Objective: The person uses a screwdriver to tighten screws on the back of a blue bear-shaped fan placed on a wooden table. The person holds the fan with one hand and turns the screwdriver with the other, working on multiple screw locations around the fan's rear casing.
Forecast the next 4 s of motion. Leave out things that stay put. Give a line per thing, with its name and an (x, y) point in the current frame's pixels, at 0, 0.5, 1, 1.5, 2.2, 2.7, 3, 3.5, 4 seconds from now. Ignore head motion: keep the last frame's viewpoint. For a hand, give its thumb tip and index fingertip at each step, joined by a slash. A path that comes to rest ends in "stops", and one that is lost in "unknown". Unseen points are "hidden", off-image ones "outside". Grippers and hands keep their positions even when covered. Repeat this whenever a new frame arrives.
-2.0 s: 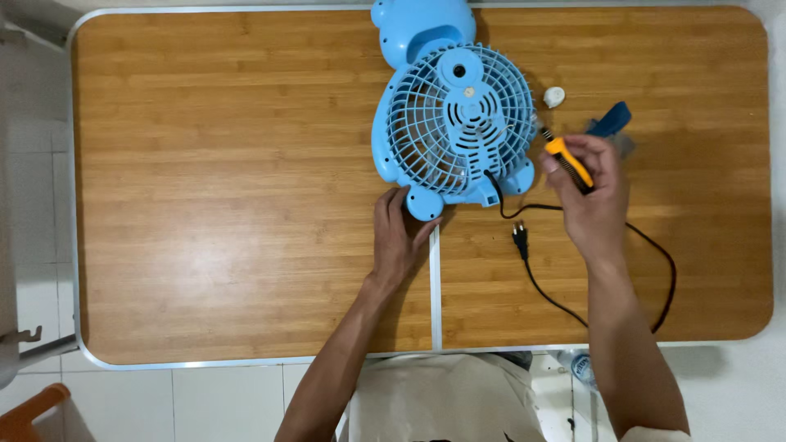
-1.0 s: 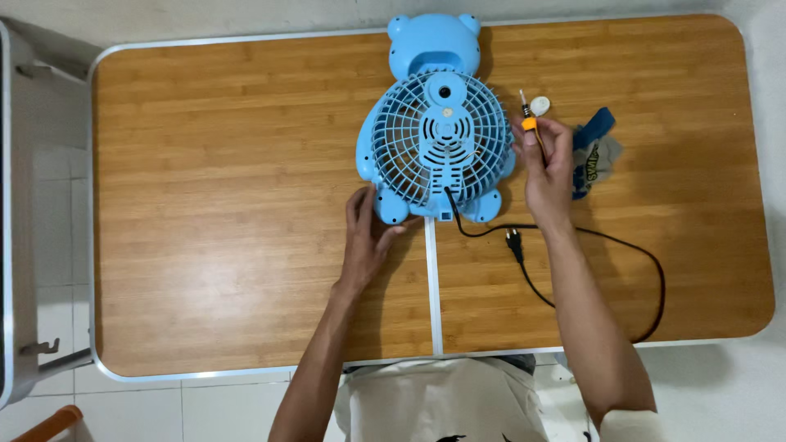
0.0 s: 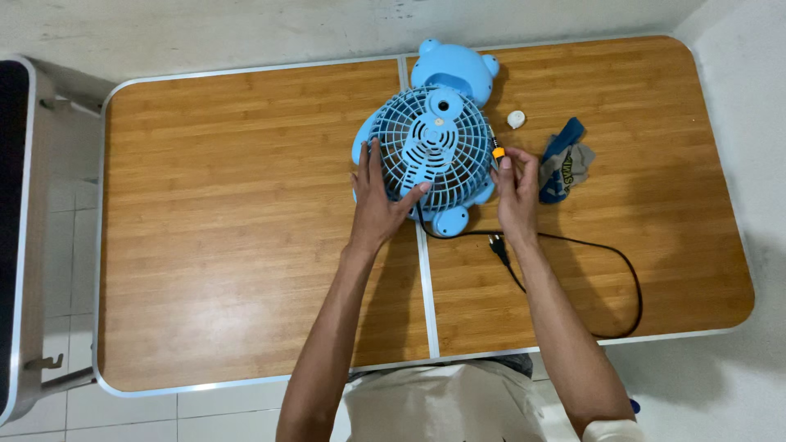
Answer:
orange and black screwdriver: (499, 153) (494, 162) (508, 162) (459, 207) (459, 201) (456, 203) (451, 206) (442, 211) (434, 217)
left hand: (428, 190)/(374, 142) (414, 172)/(373, 125) (419, 211)/(398, 155) (407, 207)/(404, 169) (374, 197)/(377, 181) (371, 200)/(383, 181) (378, 191)/(373, 171) (408, 198)/(403, 168) (406, 199)/(403, 169)
right hand: (506, 161)/(506, 152) (502, 169)/(500, 161) (512, 166)/(507, 160) (468, 210)/(468, 190) (465, 205)/(469, 184) (462, 206)/(466, 185) (457, 213)/(457, 191) (444, 221)/(439, 200) (432, 231)/(427, 209)

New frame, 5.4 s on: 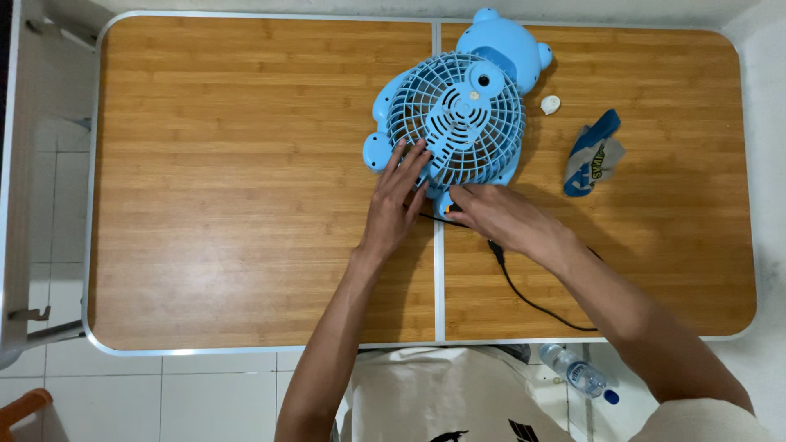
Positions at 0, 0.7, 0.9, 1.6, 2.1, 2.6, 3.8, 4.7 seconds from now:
right hand: (447, 221)/(464, 207) (449, 220)/(467, 207) (457, 218)/(458, 195) (453, 215)/(448, 190) (449, 214)/(464, 198) (448, 220)/(459, 204) (449, 216)/(450, 210) (467, 216)/(459, 202)

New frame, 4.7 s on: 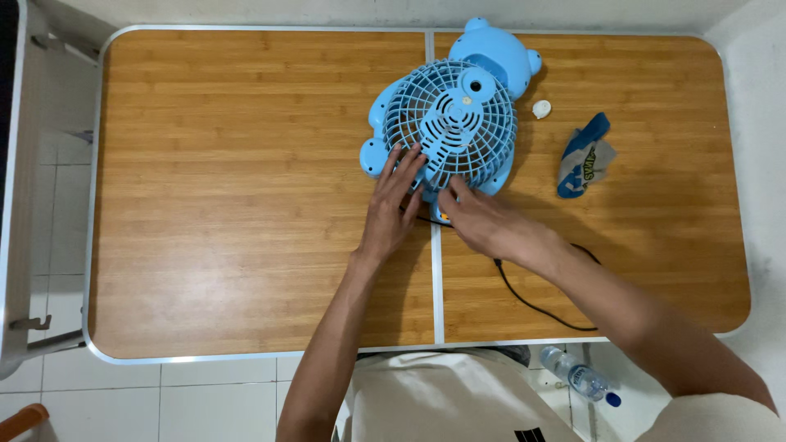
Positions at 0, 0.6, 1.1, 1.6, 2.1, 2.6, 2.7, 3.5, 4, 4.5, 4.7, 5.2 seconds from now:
orange and black screwdriver: (445, 216) hidden hidden hidden (443, 216) (443, 215) (441, 215) hidden hidden (444, 215) (451, 210) (469, 208)
right hand: (463, 220)/(455, 207) (445, 223)/(445, 207) (437, 222)/(449, 209) (445, 220)/(448, 208) (470, 222)/(450, 206) (468, 221)/(454, 207) (462, 221)/(448, 207) (440, 223)/(446, 204) (465, 223)/(443, 206) (438, 226)/(447, 204) (446, 222)/(454, 204) (467, 218)/(463, 199)

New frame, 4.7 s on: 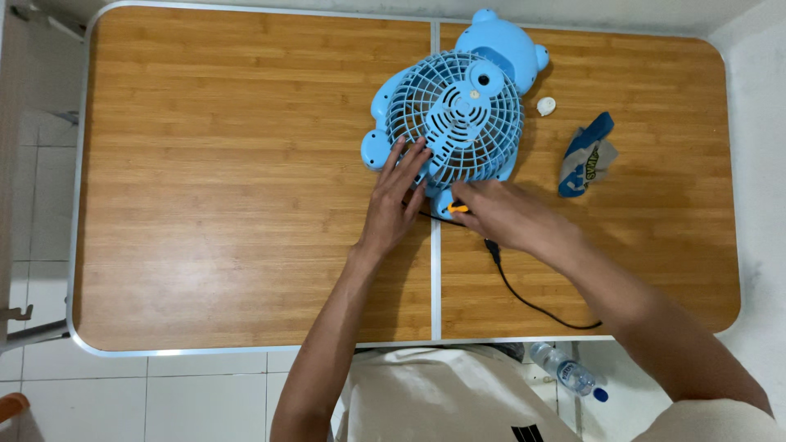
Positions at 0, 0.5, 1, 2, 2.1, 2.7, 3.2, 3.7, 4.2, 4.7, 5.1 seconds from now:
orange and black screwdriver: (458, 207) (477, 206) (459, 208) (445, 209) hidden hidden hidden (441, 210) (461, 202) (512, 194) (503, 195)
left hand: (425, 186)/(429, 150) (425, 186)/(430, 150) (425, 186)/(430, 149) (425, 186)/(430, 149) (425, 186)/(429, 149) (426, 185)/(431, 149) (426, 187)/(431, 151) (423, 186)/(427, 150) (423, 188)/(428, 152) (465, 225)/(446, 194) (457, 225)/(451, 198)
right hand: (453, 219)/(461, 200) (475, 216)/(471, 196) (460, 219)/(457, 199) (447, 216)/(454, 204) (448, 219)/(451, 205) (465, 217)/(443, 200) (454, 214)/(445, 202) (456, 210)/(443, 196) (459, 217)/(457, 204) (504, 205)/(509, 186) (497, 209)/(500, 189)

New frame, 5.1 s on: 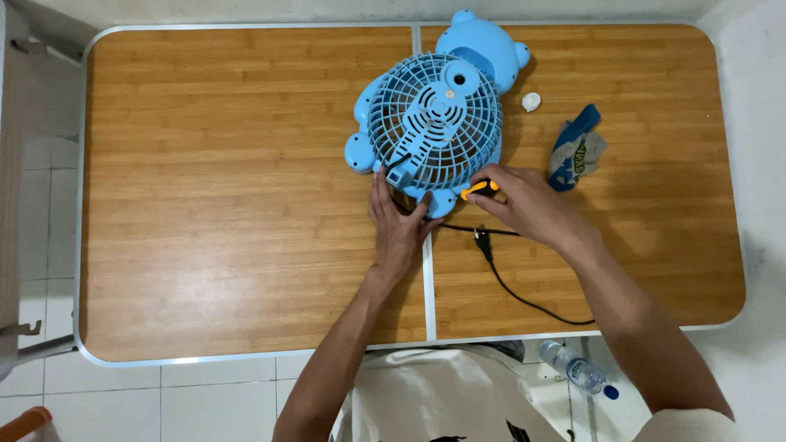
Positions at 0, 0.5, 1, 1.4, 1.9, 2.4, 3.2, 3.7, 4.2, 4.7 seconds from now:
orange and black screwdriver: (478, 189) (467, 191) (440, 190) (427, 197) stops
left hand: (441, 222)/(432, 195) (408, 223)/(406, 194) (415, 221)/(398, 197) stops
right hand: (472, 202)/(476, 183) (461, 206)/(463, 185) (438, 203)/(438, 182) (423, 211)/(428, 189) (415, 208)/(427, 189) (423, 216)/(432, 196) (425, 213)/(423, 184) (409, 211)/(425, 192) (416, 207)/(431, 188) (419, 211)/(430, 192)

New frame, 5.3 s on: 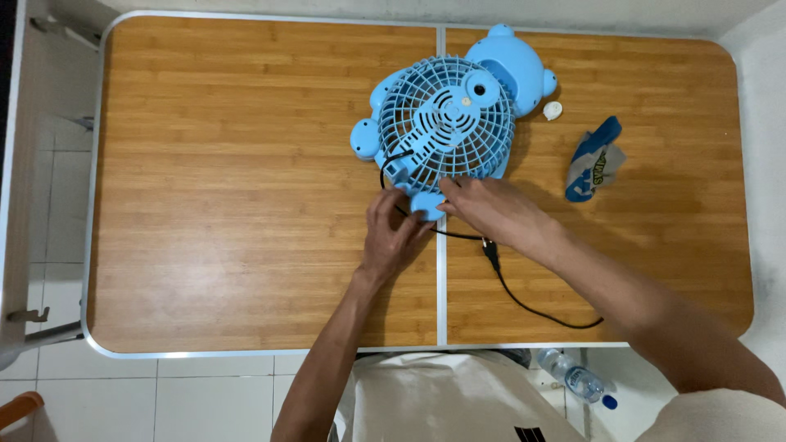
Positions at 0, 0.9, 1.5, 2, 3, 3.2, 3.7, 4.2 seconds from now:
left hand: (435, 228)/(425, 212) (432, 225)/(434, 211) (432, 226)/(433, 211) (432, 226)/(433, 212) (433, 226)/(432, 210) (432, 226)/(433, 210) (431, 224)/(430, 212) (436, 165)/(435, 139)
right hand: (441, 211)/(453, 191) (472, 206)/(459, 189) (468, 211)/(454, 192) (470, 212)/(455, 188) (454, 214)/(451, 188) (472, 211)/(454, 192) (471, 216)/(459, 197) (441, 218)/(454, 196)

